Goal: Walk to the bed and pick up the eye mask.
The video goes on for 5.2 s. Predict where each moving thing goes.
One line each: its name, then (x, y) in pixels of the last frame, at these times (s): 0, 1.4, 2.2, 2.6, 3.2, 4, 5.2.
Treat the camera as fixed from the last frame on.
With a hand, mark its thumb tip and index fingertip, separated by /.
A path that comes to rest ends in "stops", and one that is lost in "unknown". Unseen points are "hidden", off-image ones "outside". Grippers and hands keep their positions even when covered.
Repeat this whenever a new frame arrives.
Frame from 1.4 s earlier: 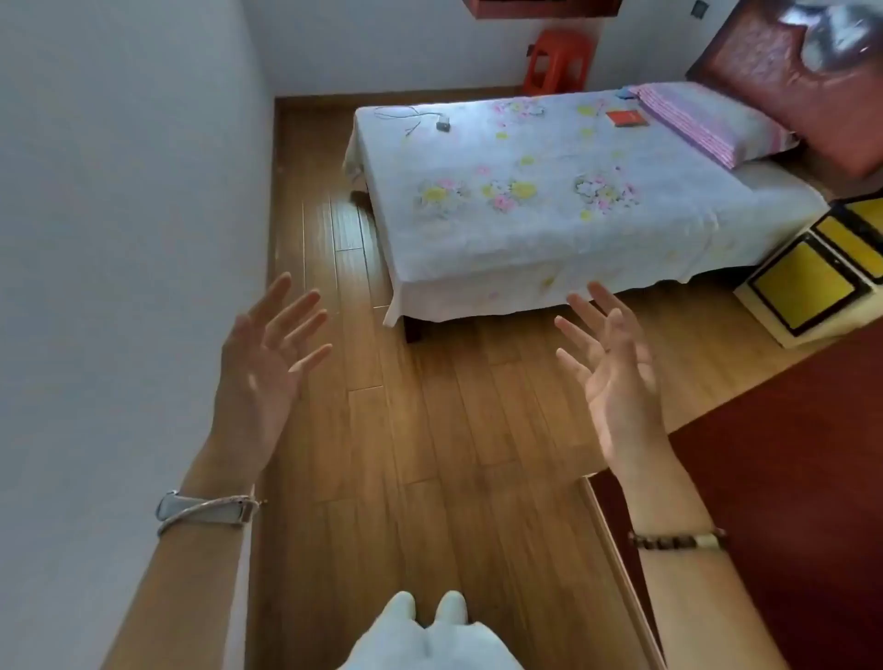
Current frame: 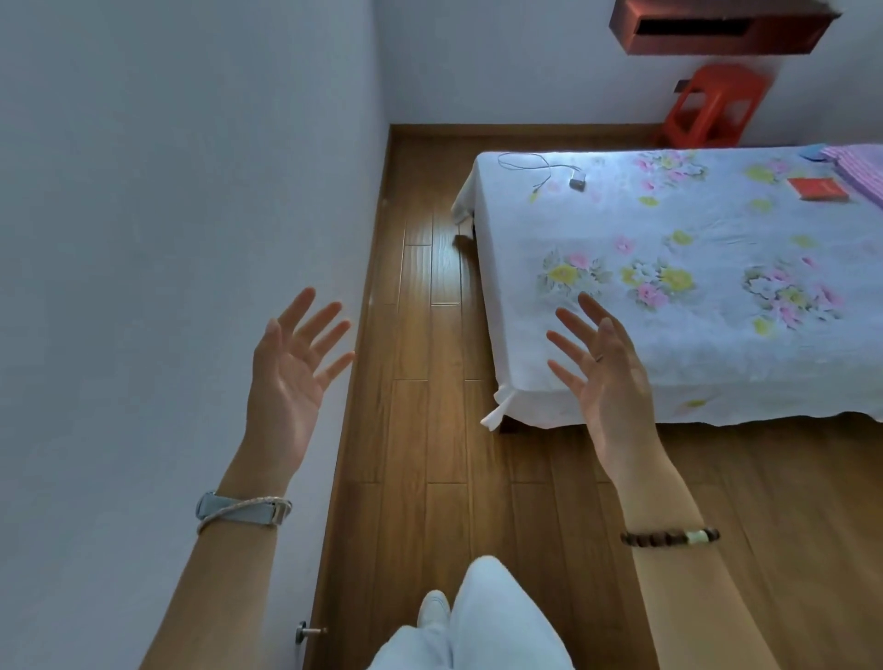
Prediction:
left hand: (276, 322)/(318, 290) (340, 47)/(355, 50) outside outside outside outside outside
right hand: (601, 320)/(576, 293) (496, 45)/(488, 47) outside outside outside outside outside

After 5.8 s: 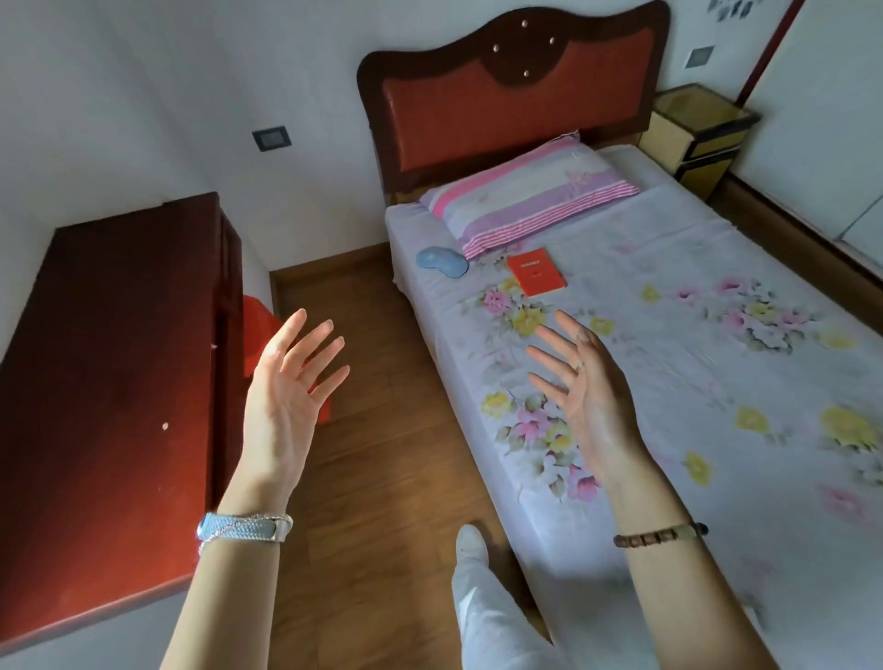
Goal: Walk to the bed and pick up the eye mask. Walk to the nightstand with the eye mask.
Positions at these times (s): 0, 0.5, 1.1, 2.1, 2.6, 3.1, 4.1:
blue eye mask: (443, 260) (443, 260) (443, 260) (443, 260) (439, 256) (439, 239) (432, 83)
left hand: (280, 342)/(306, 310) (301, 209)/(320, 201) (317, 122)/(333, 128) (406, 208)/(412, 206) (416, 248)/(420, 246) (419, 234)/(422, 233) (431, 83)/(448, 101)
right hand: (577, 332)/(554, 310) (511, 209)/(497, 200) (451, 146)/(443, 143) (467, 209)/(466, 213) (465, 256)/(467, 259) (458, 240)/(457, 237) (428, 75)/(419, 63)

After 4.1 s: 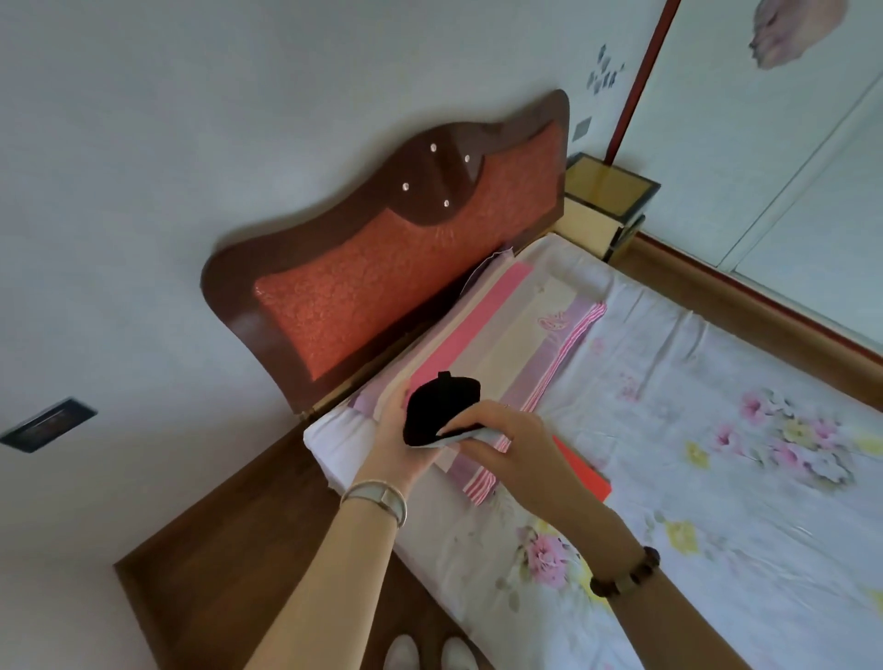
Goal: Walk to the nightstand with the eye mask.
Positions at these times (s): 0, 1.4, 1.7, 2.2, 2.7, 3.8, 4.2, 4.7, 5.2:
blue eye mask: (444, 412) (478, 416) (483, 415) (526, 428) (543, 434) outside hidden hidden hidden
left hand: (417, 376)/(446, 382) (473, 421)/(471, 408) (469, 405)/(474, 393) (518, 421)/(514, 399) (522, 383)/(559, 421) outside unknown
right hand: (457, 435)/(437, 425) (504, 396)/(508, 386) (509, 413)/(507, 400) (551, 426)/(542, 415) (580, 447)/(570, 433) outside unknown

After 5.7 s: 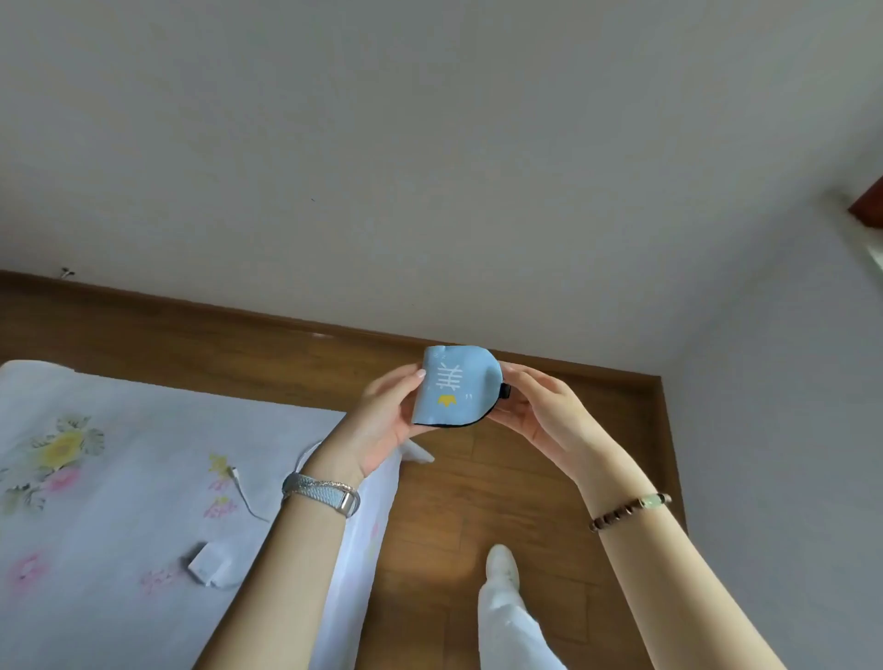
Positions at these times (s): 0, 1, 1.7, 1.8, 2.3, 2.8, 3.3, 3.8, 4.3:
blue eye mask: (458, 385) (386, 196) (252, 156) (231, 150) (136, 155) outside outside outside outside
left hand: (422, 375)/(439, 369) (362, 191)/(373, 190) (230, 159)/(235, 160) (208, 155)/(212, 156) (111, 156)/(117, 160) outside outside outside outside
right hand: (502, 369)/(484, 367) (409, 181)/(398, 185) (268, 134)/(259, 141) (245, 130)/(236, 136) (143, 137)/(134, 141) outside outside outside outside

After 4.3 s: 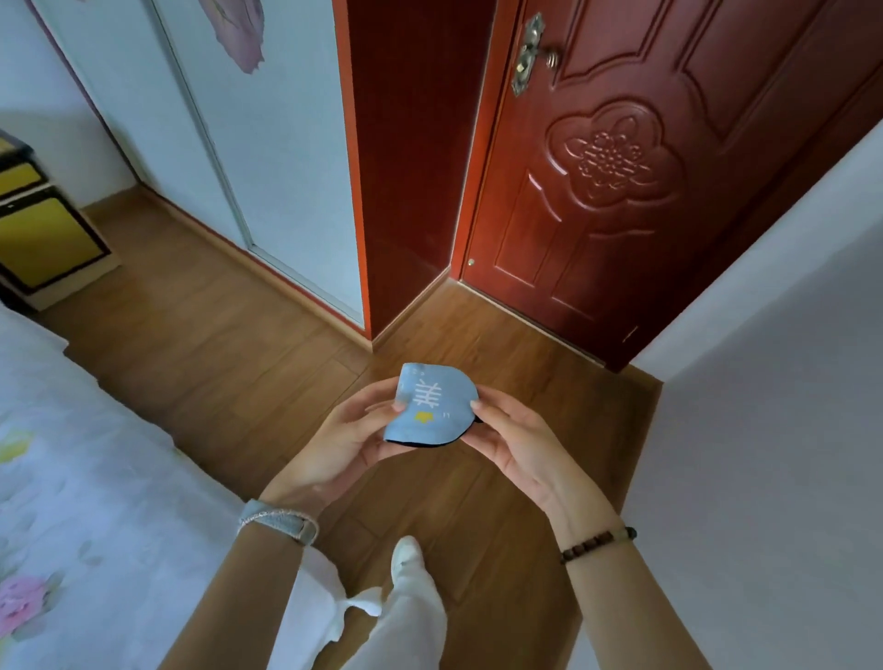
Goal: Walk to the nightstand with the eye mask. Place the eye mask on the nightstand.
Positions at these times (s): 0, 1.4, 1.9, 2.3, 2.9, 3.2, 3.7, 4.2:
blue eye mask: (433, 405) (34, 131) outside outside outside outside outside outside
left hand: (407, 403)/(417, 383) outside/(5, 128) outside outside outside outside outside outside
right hand: (471, 404)/(462, 388) (62, 116)/(50, 119) outside outside outside outside outside outside

